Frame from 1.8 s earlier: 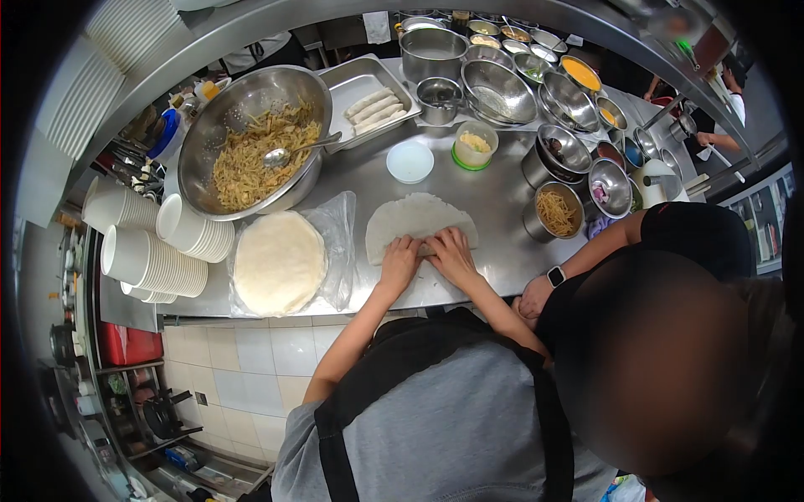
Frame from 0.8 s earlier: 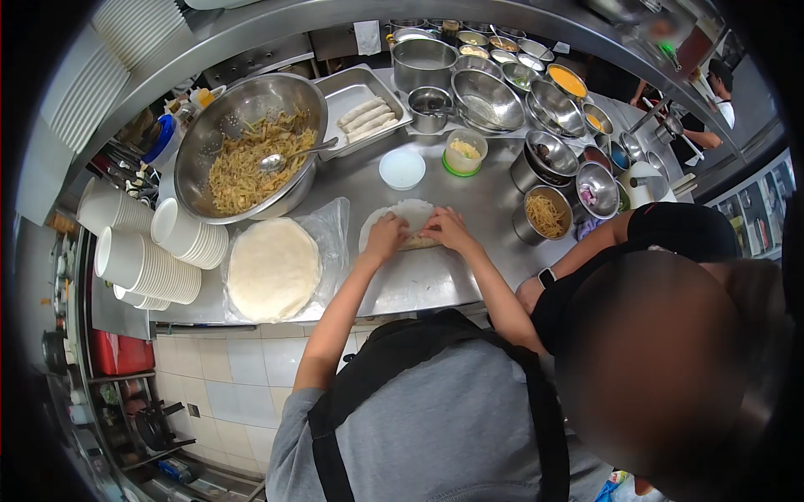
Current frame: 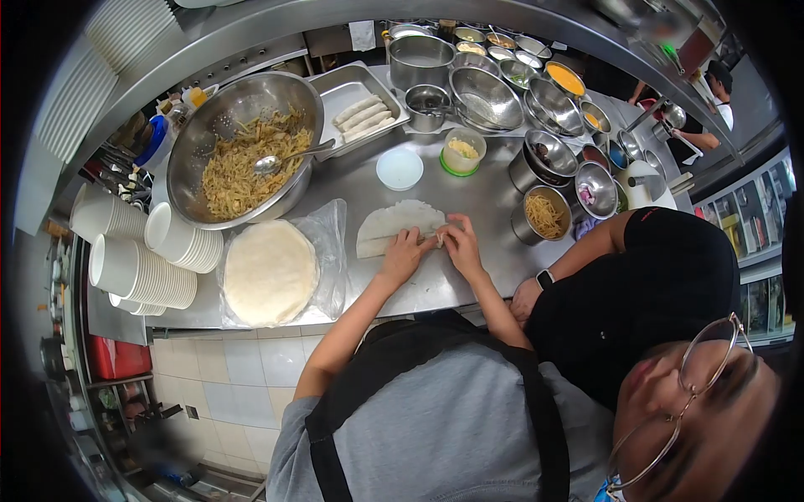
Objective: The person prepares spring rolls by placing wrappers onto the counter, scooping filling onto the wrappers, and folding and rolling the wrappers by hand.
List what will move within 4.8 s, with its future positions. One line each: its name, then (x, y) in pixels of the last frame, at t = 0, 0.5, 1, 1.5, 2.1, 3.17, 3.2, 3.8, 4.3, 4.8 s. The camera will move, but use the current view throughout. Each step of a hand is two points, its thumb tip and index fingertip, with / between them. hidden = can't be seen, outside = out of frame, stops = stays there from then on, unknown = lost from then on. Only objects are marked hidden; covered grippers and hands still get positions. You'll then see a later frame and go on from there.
left hand: (419, 250)/(436, 240) (422, 252)/(423, 239) (381, 260)/(385, 247) (376, 257)/(380, 240) (392, 247)/(389, 233) (395, 234)/(393, 220) (394, 233)/(394, 219) (395, 231)/(408, 220) (396, 240)/(404, 220) (393, 257)/(406, 238)
right hand: (445, 238)/(441, 229) (434, 243)/(430, 236) (430, 253)/(426, 238) (431, 253)/(427, 239) (435, 253)/(428, 239) (427, 225)/(422, 220) (427, 225)/(422, 220) (429, 237)/(418, 222) (432, 232)/(418, 219) (424, 254)/(414, 239)

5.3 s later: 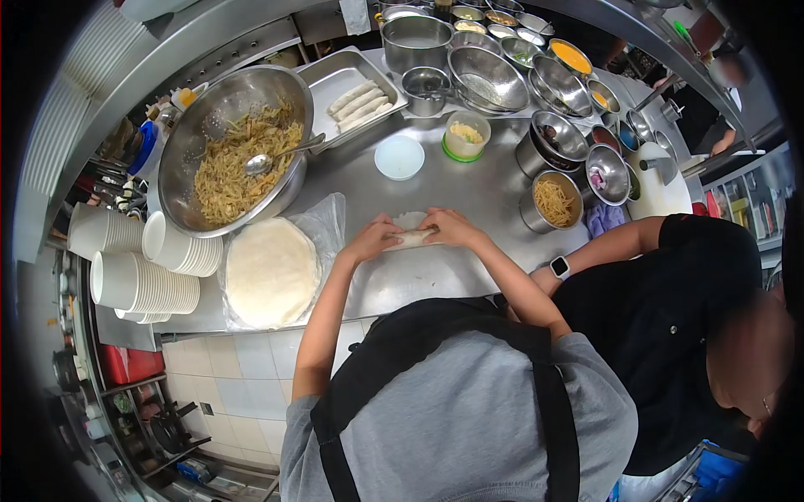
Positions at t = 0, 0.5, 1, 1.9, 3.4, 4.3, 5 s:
right hand: (426, 243)/(421, 229) (425, 246)/(425, 233) (426, 242)/(425, 231) (411, 226)/(389, 229) (437, 242)/(419, 231) (429, 236)/(412, 226) (427, 247)/(423, 231)

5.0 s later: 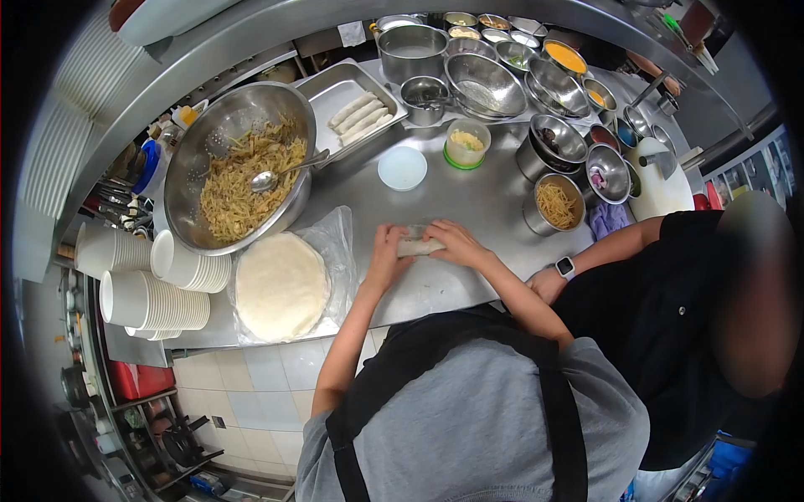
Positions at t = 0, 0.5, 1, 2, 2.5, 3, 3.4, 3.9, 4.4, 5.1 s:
spring roll (wrapper with filling): (417, 245) (413, 244) (411, 243) (416, 239) (418, 238) (418, 235) (421, 234) (417, 231) (420, 227) (420, 242)
left hand: (414, 255)/(408, 232) (402, 258)/(401, 242) (401, 254)/(402, 240) (405, 246)/(406, 237) (404, 233)/(403, 232) (403, 233)/(398, 231) (411, 246)/(415, 231) (404, 241)/(410, 225) (406, 237)/(414, 224) (407, 252)/(416, 233)
right hand: (434, 256)/(429, 240) (433, 254)/(426, 241) (428, 253)/(415, 237) (426, 247)/(425, 234) (423, 238)/(425, 228) (424, 232)/(427, 225) (425, 230)/(425, 224) (432, 241)/(423, 223) (435, 237)/(424, 224) (433, 245)/(423, 235)

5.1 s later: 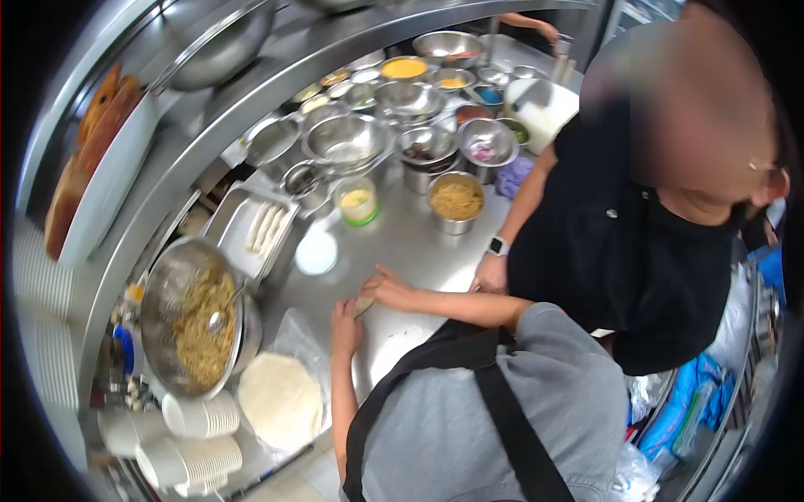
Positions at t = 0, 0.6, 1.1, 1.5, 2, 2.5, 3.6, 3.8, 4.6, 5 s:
spring roll (wrapper with filling): (363, 304) (344, 281) (356, 279) (330, 283) hidden hidden hidden hidden hidden hidden
left hand: (356, 318)/(355, 299) (328, 304)/(324, 286) (355, 295)/(346, 272) (331, 284)/(328, 273) (281, 251)/(274, 244) (296, 241)/(291, 229) (297, 420)/(271, 413) (295, 423)/(277, 413) (286, 417)/(283, 417) (279, 394)/(278, 389)
right hand: (375, 299)/(363, 296) (358, 266)/(353, 254) (366, 260)/(362, 251) (380, 262)/(376, 254) (387, 269)/(382, 261) (381, 265)/(377, 258) (316, 408)/(293, 392) (322, 410)/(312, 400) (283, 399)/(278, 396) (280, 363)/(279, 359)

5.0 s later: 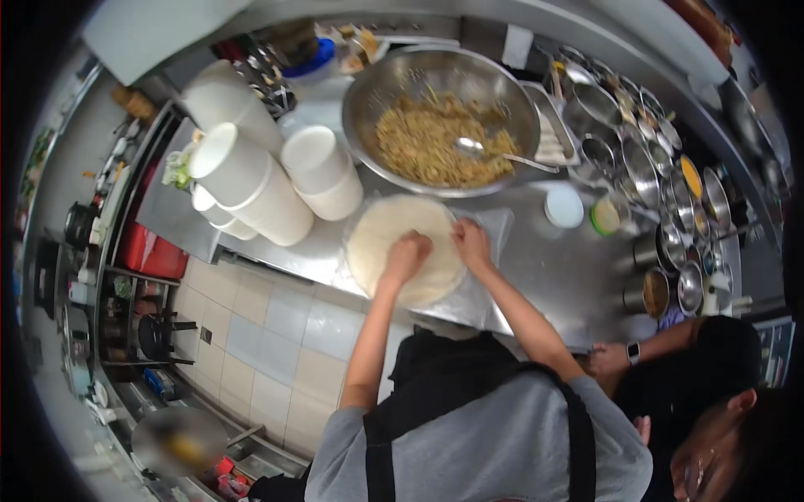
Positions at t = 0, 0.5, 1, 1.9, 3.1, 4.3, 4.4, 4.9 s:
thin round spring roll wrapper: (406, 248) (407, 249) (382, 266) (396, 275) (530, 279) (526, 297) stops
left hand: (426, 250)/(429, 245) (374, 237)/(387, 221) (343, 257)/(347, 247) (330, 254)/(338, 242) (515, 237)/(513, 233) (514, 267)/(518, 254) (505, 270)/(510, 254) (509, 269)/(511, 257)
right hand: (455, 231)/(458, 229) (419, 266)/(422, 262) (427, 278)/(427, 273) (476, 270)/(477, 264) (571, 269)/(577, 261) (563, 294)/(569, 286) (563, 297)/(568, 289) (578, 292)/(579, 288)

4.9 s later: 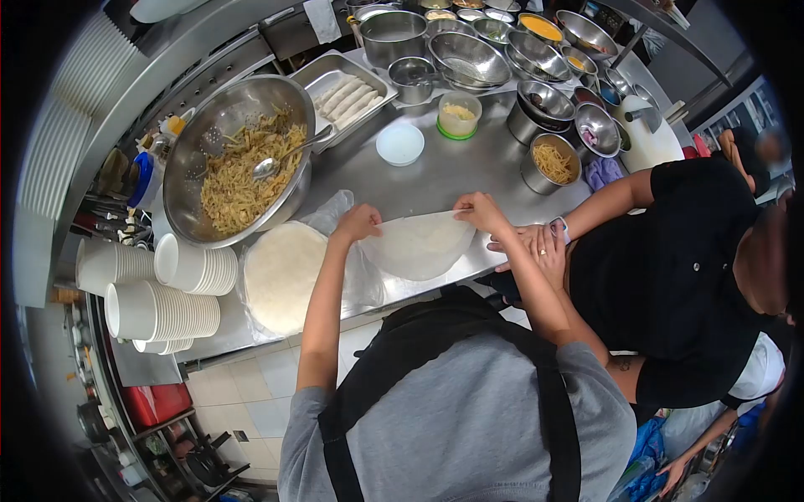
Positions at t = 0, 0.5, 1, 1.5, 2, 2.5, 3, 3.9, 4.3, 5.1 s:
thin round spring roll wrapper: (418, 245) (418, 211) (423, 201) (418, 241) (415, 225) (430, 218) (428, 240) (426, 250) (428, 245) (429, 230)
left hand: (379, 236)/(376, 224) (376, 247)/(382, 239) (387, 236)/(387, 229) (436, 279)/(439, 277) (368, 229)/(372, 221) (369, 206)/(374, 204) (375, 229)/(375, 224) (400, 235)/(394, 233) (427, 214)/(429, 196) (414, 201)/(411, 176)
right hand: (457, 215)/(457, 210) (466, 227)/(462, 222) (473, 182)/(468, 178) (373, 217)/(362, 220) (438, 267)/(440, 257) (473, 185)/(469, 183) (465, 204)/(466, 201) (465, 226)/(465, 220) (445, 210)/(441, 191) (469, 201)/(461, 179)

